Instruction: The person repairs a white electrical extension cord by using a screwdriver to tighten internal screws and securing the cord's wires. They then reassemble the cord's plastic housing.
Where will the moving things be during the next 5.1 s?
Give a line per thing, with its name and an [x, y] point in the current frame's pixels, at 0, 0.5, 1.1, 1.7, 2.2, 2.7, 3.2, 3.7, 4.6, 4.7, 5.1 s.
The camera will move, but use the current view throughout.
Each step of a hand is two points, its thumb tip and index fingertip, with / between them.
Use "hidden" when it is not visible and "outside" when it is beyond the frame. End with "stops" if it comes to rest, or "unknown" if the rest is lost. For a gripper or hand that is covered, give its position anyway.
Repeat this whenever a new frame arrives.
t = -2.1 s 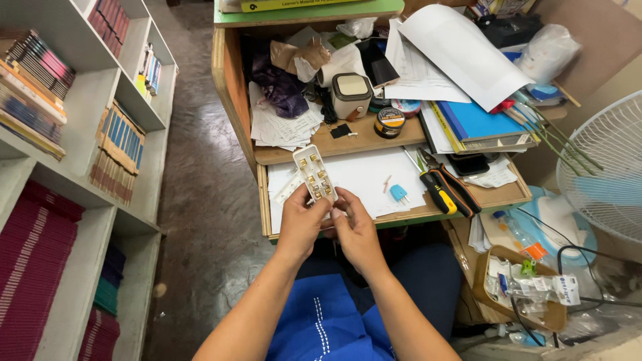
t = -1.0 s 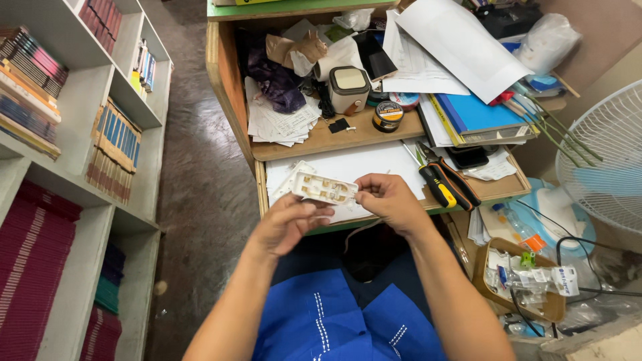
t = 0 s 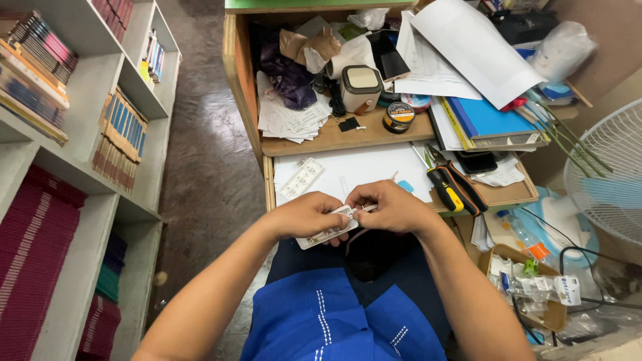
white socket base with brass contacts: [328, 229] [335, 232] [337, 242] [334, 244] [335, 247] [338, 223] [343, 199] [343, 201] stops
pale pink electrical cord: [359, 234] [364, 233] [364, 218] [374, 209] [372, 218] [375, 208] [387, 190] [388, 188] [377, 223] [377, 224] [375, 229]
left hand: [349, 222]/[348, 230] [353, 222]/[355, 225] [350, 235]/[351, 242] [349, 230]/[349, 233] [354, 231]/[353, 235] [352, 201]/[354, 205] [355, 177]/[354, 185] [355, 181]/[356, 188] [361, 187]/[361, 191] stops
right hand: [353, 217]/[349, 212] [354, 218]/[350, 211] [357, 229]/[353, 226] [350, 220]/[346, 210] [353, 226]/[350, 219] [362, 166]/[360, 159] [368, 124]/[364, 119] [366, 128]/[363, 124] [375, 184]/[374, 179] [372, 185]/[371, 180] [368, 183]/[367, 180]

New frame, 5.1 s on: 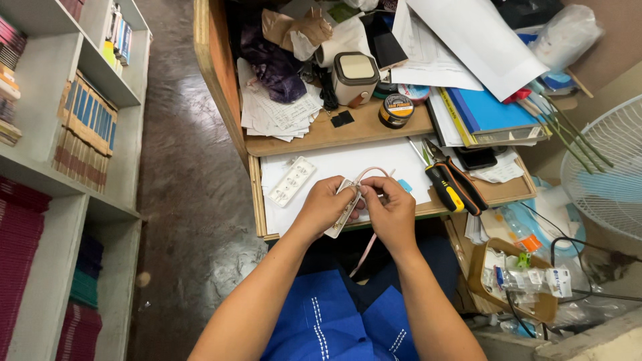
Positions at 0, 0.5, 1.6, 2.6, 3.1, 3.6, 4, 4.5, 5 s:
pale pink electrical cord: [373, 238] [370, 241] [371, 240] [374, 236] [377, 235] [379, 235] [383, 232] [391, 227] [391, 229]
left hand: [359, 189]/[359, 194] [359, 191]/[360, 195] [353, 192]/[360, 193] [352, 190]/[362, 176] [351, 189]/[363, 180] [353, 186]/[364, 180] [351, 190]/[362, 179] [355, 197]/[363, 194] [356, 200]/[363, 203]

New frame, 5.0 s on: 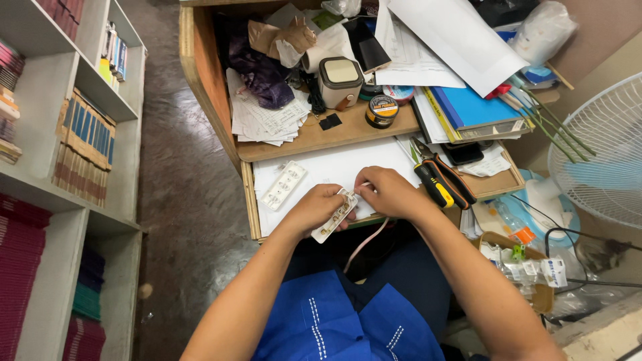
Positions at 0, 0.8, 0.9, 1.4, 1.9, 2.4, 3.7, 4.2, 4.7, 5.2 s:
pale pink electrical cord: [382, 226] [385, 225] [386, 224] [386, 227] [391, 220] [394, 218] stops
yellow and black screwdriver: [431, 183] [431, 183] [431, 183] [431, 183] [431, 183] [427, 181] [452, 206] [415, 231] [404, 192] [410, 180]
left hand: [347, 199]/[354, 202] [351, 198]/[353, 201] [350, 200]/[354, 202] [349, 196]/[352, 199] [349, 200]/[350, 206] [350, 197]/[353, 205] [348, 198]/[355, 192] stops
right hand: [359, 190]/[356, 186] [357, 190]/[356, 187] [356, 190]/[355, 187] [356, 188]/[352, 181] [442, 180]/[441, 169] [433, 192]/[441, 180] [467, 213]/[514, 191] [403, 249]/[436, 231] [391, 206]/[433, 170] [403, 199]/[444, 153]

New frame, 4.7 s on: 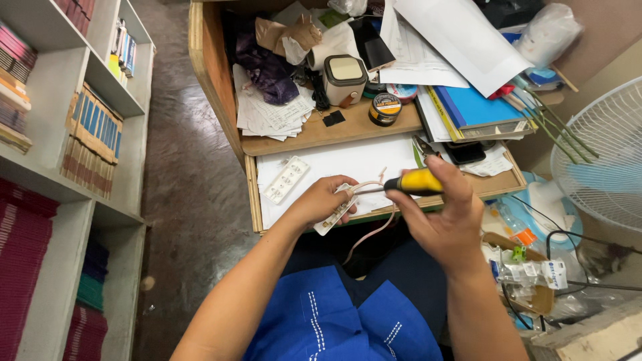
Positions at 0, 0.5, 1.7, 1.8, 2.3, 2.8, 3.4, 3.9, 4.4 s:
yellow and black screwdriver: [406, 183] [412, 172] [410, 182] [416, 187] [413, 175] [420, 183] [454, 183] [431, 177] [434, 175]
right hand: [393, 195]/[434, 158] [405, 188]/[446, 142] [396, 200]/[437, 159] [393, 197]/[453, 164] [397, 189]/[450, 149] [399, 194]/[472, 161] [427, 188]/[516, 168] [410, 185]/[479, 157] [413, 182]/[479, 156]

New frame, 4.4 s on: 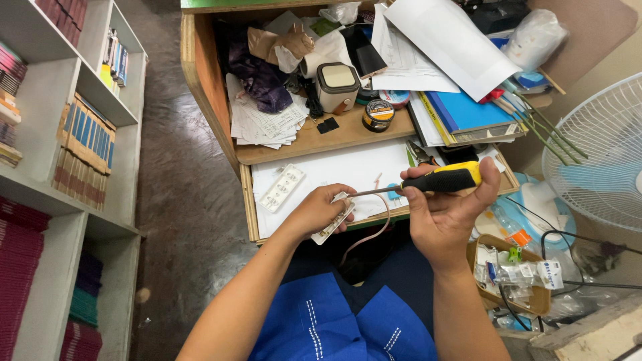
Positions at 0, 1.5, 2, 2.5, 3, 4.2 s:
pale pink electrical cord: [388, 215] [376, 236] [379, 238] [388, 231] [389, 228] [392, 216]
yellow and black screwdriver: [431, 180] [401, 192] [409, 178] [421, 180] [424, 185] [439, 176]
right hand: [411, 189]/[476, 162] [382, 199]/[420, 170] [396, 189]/[412, 146] [401, 191]/[425, 156] [405, 195]/[427, 164] [414, 178]/[497, 141]

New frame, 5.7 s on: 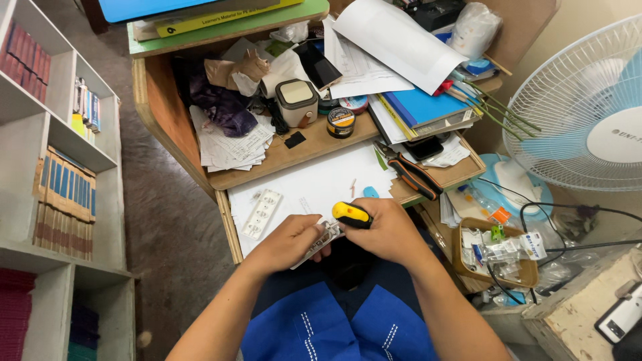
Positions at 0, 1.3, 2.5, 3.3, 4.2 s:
white socket base with brass contacts: [318, 243] [325, 228] [326, 239] [320, 241] [315, 221]
pale pink electrical cord: [343, 233] [386, 224] [348, 203] [334, 206] [328, 209]
yellow and black screwdriver: [352, 216] [355, 180] [355, 186] [345, 192] [427, 203]
left hand: [323, 230]/[329, 247] [329, 203]/[343, 219] [341, 223]/[349, 216] [338, 225]/[345, 221] [320, 197]/[326, 180]
right hand: [343, 229]/[346, 223] [338, 198]/[336, 192] [342, 204]/[342, 198] [333, 208]/[322, 186] [395, 199]/[518, 191]

